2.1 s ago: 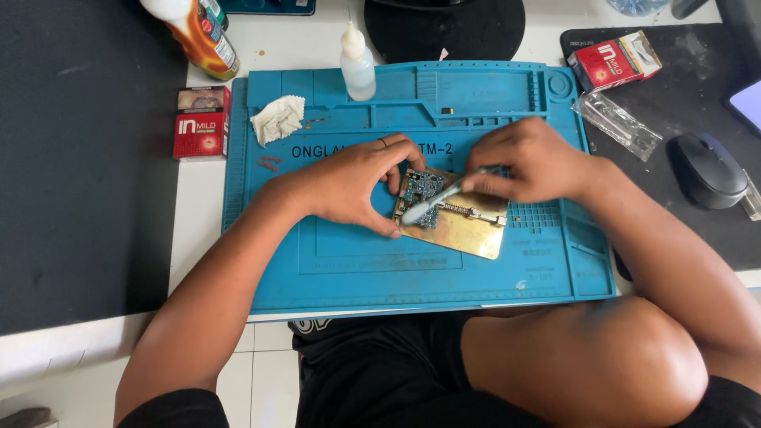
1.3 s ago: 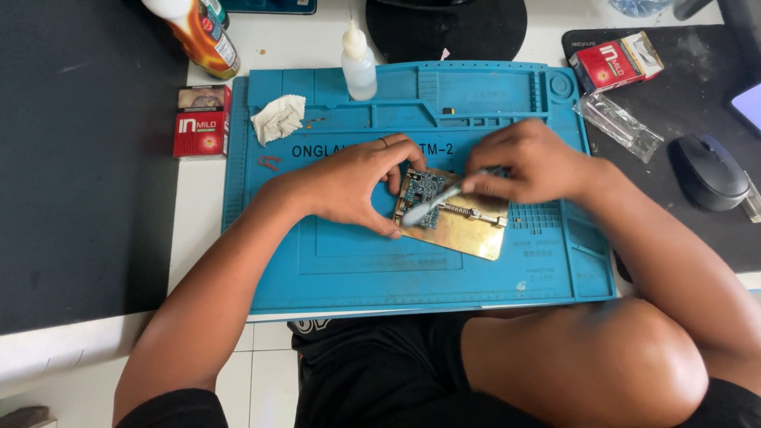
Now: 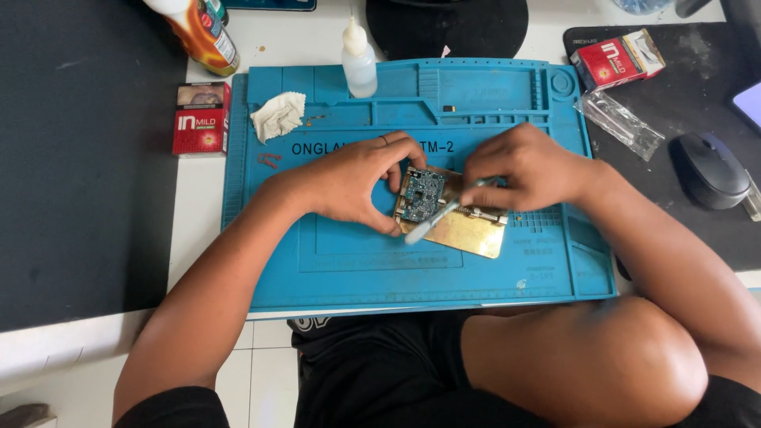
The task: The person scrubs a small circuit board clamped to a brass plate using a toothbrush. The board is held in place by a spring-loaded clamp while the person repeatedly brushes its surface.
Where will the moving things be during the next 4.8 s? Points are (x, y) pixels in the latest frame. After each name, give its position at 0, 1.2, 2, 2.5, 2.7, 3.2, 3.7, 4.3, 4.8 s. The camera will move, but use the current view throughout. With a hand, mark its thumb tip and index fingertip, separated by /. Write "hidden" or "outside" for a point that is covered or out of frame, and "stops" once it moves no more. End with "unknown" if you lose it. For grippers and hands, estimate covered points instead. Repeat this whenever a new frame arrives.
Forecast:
grey-green toothbrush: (454, 203) (468, 177) (468, 169) (456, 186) (475, 149) (473, 151) (457, 186) (479, 147) (462, 169)
right hand: (453, 201)/(464, 198) (471, 173)/(484, 174) (479, 166)/(485, 156) (462, 181)/(476, 172) (485, 149)/(497, 138) (484, 153)/(494, 141) (467, 190)/(473, 180) (489, 146)/(501, 138) (470, 167)/(481, 162)

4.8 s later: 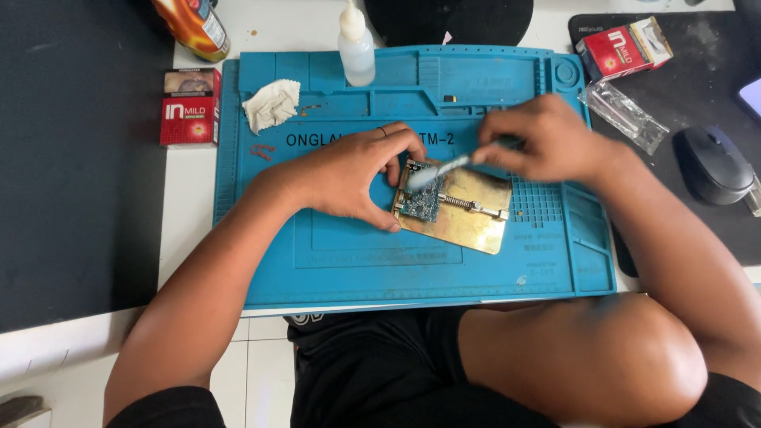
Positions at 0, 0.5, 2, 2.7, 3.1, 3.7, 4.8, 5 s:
grey-green toothbrush: (464, 160) (448, 185) (456, 180) (454, 179) (458, 170) (453, 191) (447, 186) (467, 144)
right hand: (472, 159)/(484, 153) (451, 183)/(463, 176) (462, 177)/(471, 175) (456, 175)/(471, 174) (464, 165)/(481, 167) (452, 186)/(467, 184) (447, 186)/(464, 179) (474, 143)/(492, 136)

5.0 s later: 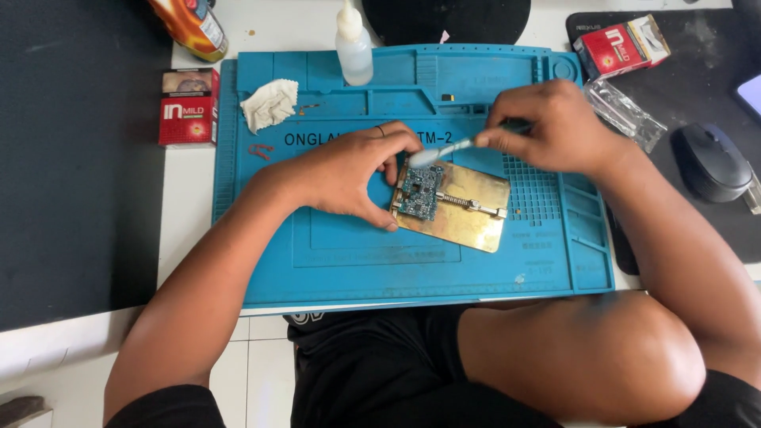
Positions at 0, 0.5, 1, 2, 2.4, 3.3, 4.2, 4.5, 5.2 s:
grey-green toothbrush: (466, 144) (450, 184) (463, 158) (455, 176) (457, 173) (450, 181) (466, 154) (455, 176) (457, 172)
right hand: (473, 142)/(490, 135) (450, 183)/(465, 180) (470, 157)/(486, 154) (459, 170)/(476, 170) (461, 172)/(479, 170) (452, 179)/(468, 178) (472, 152)/(488, 150) (453, 176)/(469, 174) (460, 170)/(474, 171)

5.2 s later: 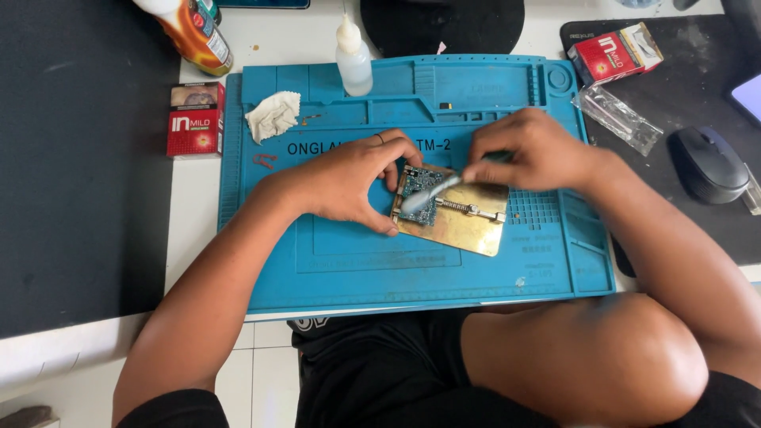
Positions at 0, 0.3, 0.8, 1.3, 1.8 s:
grey-green toothbrush: (455, 180) (467, 159) (449, 175) (388, 167) (419, 190)
left hand: (393, 236)/(414, 171) (394, 235)/(416, 171) (391, 231)/(414, 167) (347, 265)/(355, 200) (374, 243)/(391, 175)
right hand: (457, 177)/(472, 178) (476, 158)/(490, 157) (454, 169)/(468, 170) (397, 166)/(412, 155) (424, 187)/(437, 183)

